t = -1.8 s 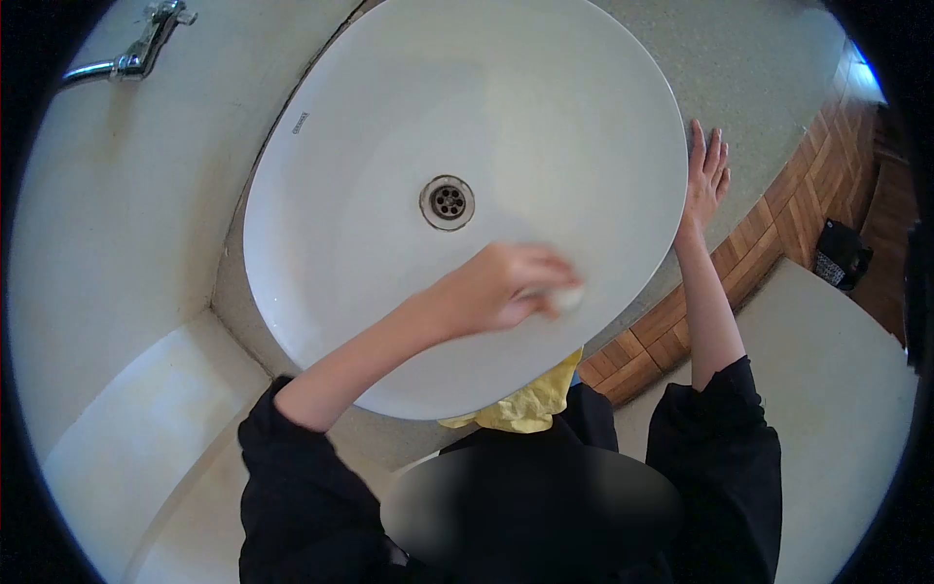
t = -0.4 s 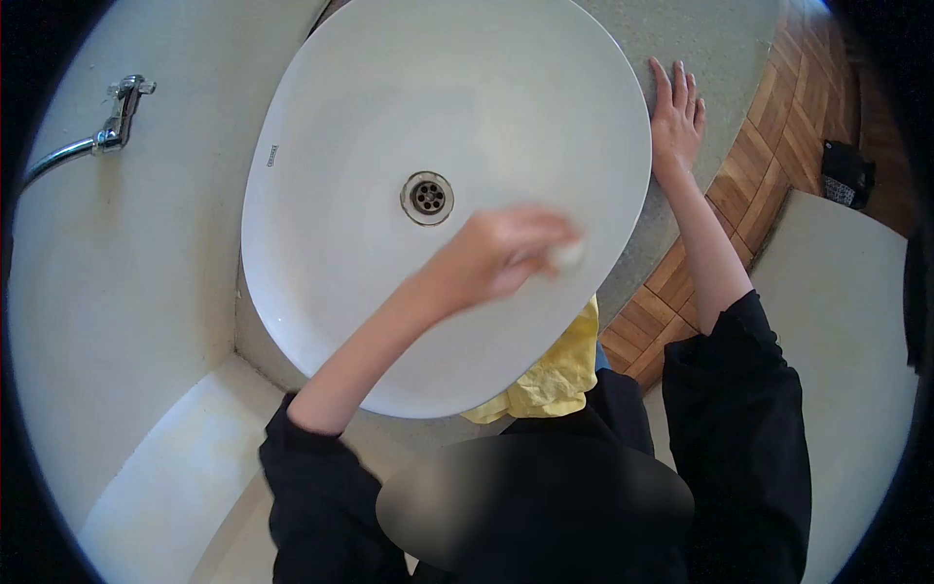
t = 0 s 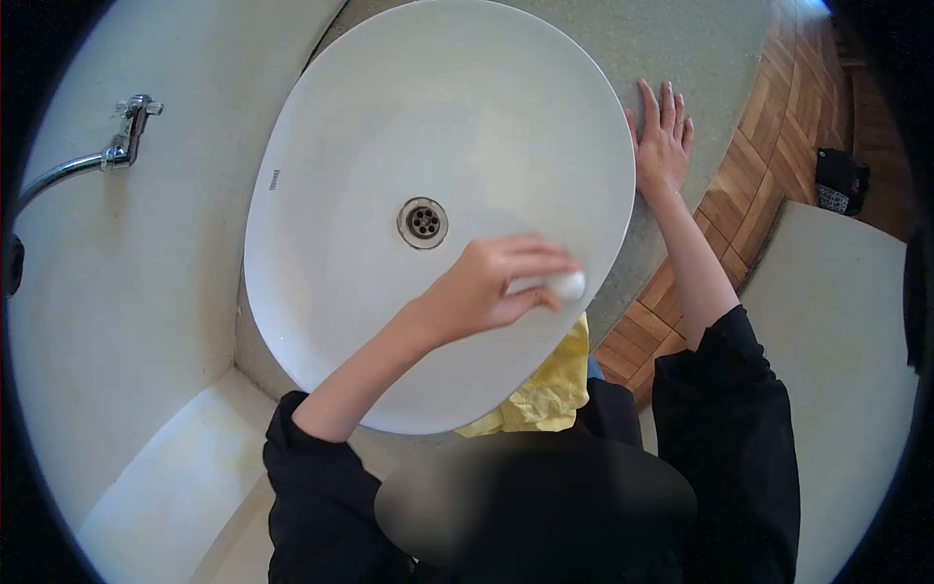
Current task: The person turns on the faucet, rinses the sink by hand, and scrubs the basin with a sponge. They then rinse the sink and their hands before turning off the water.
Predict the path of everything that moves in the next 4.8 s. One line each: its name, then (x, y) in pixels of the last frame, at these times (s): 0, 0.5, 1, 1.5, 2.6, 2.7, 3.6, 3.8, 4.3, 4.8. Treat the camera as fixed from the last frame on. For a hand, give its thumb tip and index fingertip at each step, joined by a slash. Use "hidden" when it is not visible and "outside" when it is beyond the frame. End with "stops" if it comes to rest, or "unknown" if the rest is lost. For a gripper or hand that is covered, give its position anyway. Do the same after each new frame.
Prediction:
small white sponge: (566, 286) (567, 144) (552, 155) (565, 224) (593, 195) (554, 291) (570, 121) (582, 192) (449, 56) (341, 329)
left hand: (552, 294)/(580, 258) (566, 166)/(572, 129) (554, 179)/(556, 140) (560, 232)/(567, 193) (572, 213)/(598, 171) (541, 303)/(568, 266) (562, 153)/(577, 113) (566, 213)/(586, 173) (470, 68)/(441, 46) (315, 355)/(329, 315)

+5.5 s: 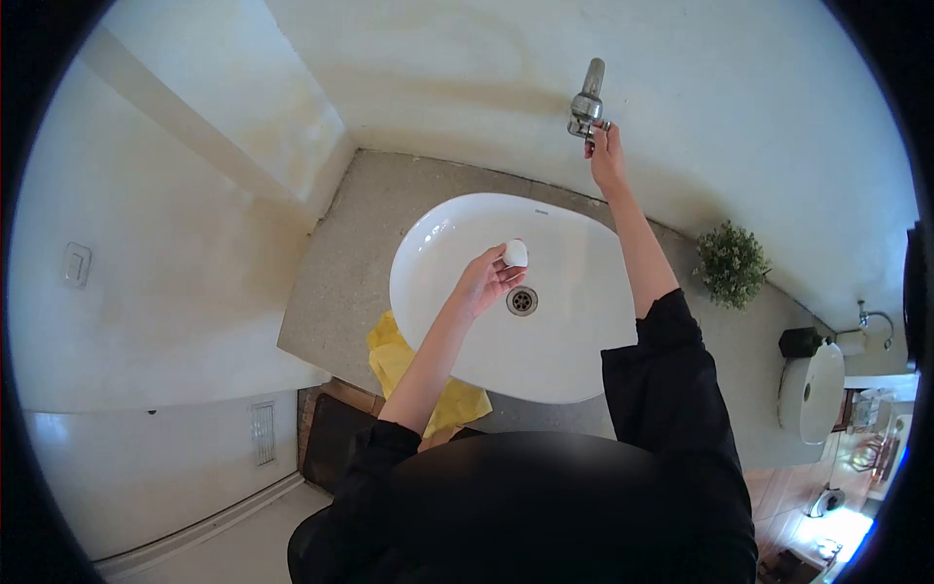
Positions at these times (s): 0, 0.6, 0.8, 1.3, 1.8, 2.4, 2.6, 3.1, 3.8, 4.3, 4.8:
small white sponge: (515, 254) (553, 222) (551, 220) (549, 233) (536, 268) (453, 290) (442, 291) (452, 293) (471, 288) stops
yellow cloth: (416, 383) (416, 383) (416, 383) (416, 383) (416, 383) (416, 383) (416, 383) (416, 383) (416, 383) (409, 381) (395, 373)
left hand: (501, 245)/(518, 244) (540, 213)/(559, 209) (540, 210)/(559, 206) (542, 216)/(560, 216) (545, 265)/(542, 259) (461, 287)/(458, 281) (447, 282)/(446, 278) (456, 291)/(456, 286) (417, 355)/(397, 343) (411, 362)/(383, 396) (409, 355)/(371, 363)
right hand: (596, 128)/(591, 123) (595, 129)/(590, 123) (596, 130)/(592, 122) (594, 131)/(592, 123) (578, 198)/(599, 176) (480, 257)/(494, 222) (437, 288)/(440, 250) (519, 375)/(504, 349) (479, 350)/(463, 324) unknown

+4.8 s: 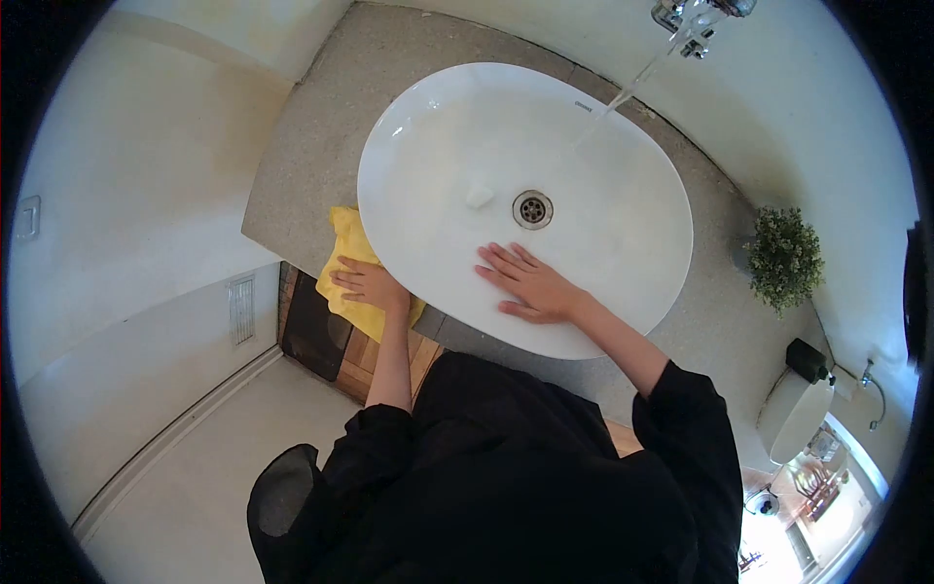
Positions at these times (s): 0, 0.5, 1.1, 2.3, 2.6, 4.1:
yellow cloth: (362, 277) (328, 233) (343, 264) (360, 295) stops
left hand: (384, 251)/(338, 259) (358, 223)/(314, 202) (378, 250)/(332, 235) (345, 230)/(316, 206) (531, 173)/(544, 135) (470, 184)/(448, 137)
right hand: (498, 302)/(481, 262) (433, 208)/(420, 174) (572, 200)/(558, 171) (465, 246)/(459, 209) (555, 280)/(545, 237) (550, 147)/(534, 98)

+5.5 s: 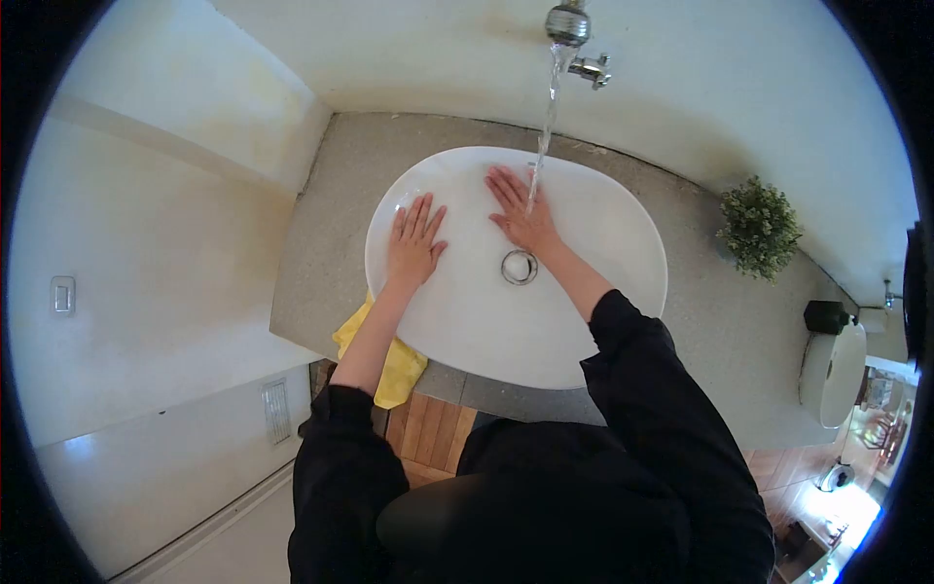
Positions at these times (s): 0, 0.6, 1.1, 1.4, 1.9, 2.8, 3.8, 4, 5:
left hand: (447, 245)/(445, 208) (542, 368)/(520, 332) (601, 299)/(604, 261) (552, 298)/(556, 260) (442, 262)/(445, 230) (498, 343)/(475, 305) (484, 329)/(458, 291) (482, 336)/(459, 300) (490, 329)/(469, 293)
right hand: (491, 218)/(491, 177) (516, 320)/(503, 289) (588, 237)/(572, 206) (550, 237)/(556, 200) (461, 319)/(456, 282) (480, 242)/(483, 202) (523, 239)/(524, 198) (458, 271)/(451, 234) (559, 357)/(567, 319)

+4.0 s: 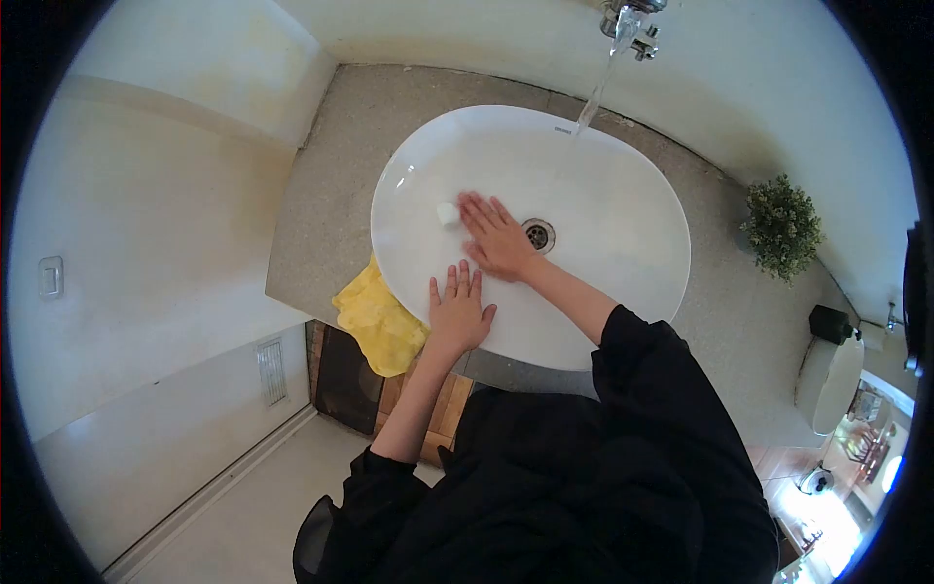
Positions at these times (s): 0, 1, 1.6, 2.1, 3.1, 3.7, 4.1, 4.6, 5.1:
left hand: (493, 309)/(470, 268) (502, 301)/(482, 262) (498, 300)/(480, 262) (555, 232)/(559, 186) (520, 324)/(496, 282) (427, 281)/(417, 248) (394, 259)/(379, 223) (408, 256)/(387, 221) (378, 241)/(352, 219)
right hand: (472, 238)/(467, 197) (573, 336)/(583, 296) (493, 218)/(484, 177) (592, 293)/(599, 250) (479, 183)/(483, 144) (476, 304)/(473, 262) (395, 241)/(400, 198) (528, 191)/(532, 152) (510, 315)/(507, 273)

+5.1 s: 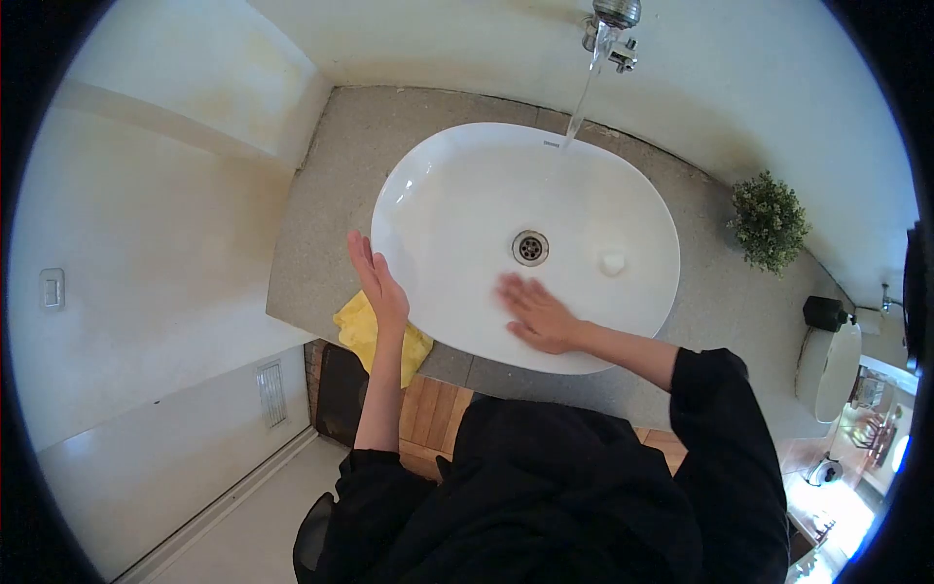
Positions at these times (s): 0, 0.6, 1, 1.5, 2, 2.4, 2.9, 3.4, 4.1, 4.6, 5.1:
left hand: (379, 255)/(353, 235) (391, 249)/(355, 230) (409, 249)/(365, 228) (403, 247)/(362, 229) (432, 253)/(414, 223) (527, 184)/(544, 187) (545, 169)/(555, 172) (491, 196)/(500, 199) (567, 181)/(568, 170) (517, 241)/(515, 239) (500, 245)/(501, 236)
right hand: (509, 324)/(504, 283) (444, 187)/(436, 149) (567, 195)/(570, 155) (566, 156)/(581, 145) (514, 140)/(513, 127) (653, 201)/(659, 206) (654, 308)/(681, 283) (551, 161)/(535, 180) (581, 222)/(580, 215) (549, 204)/(548, 203) (620, 72)/(633, 42)

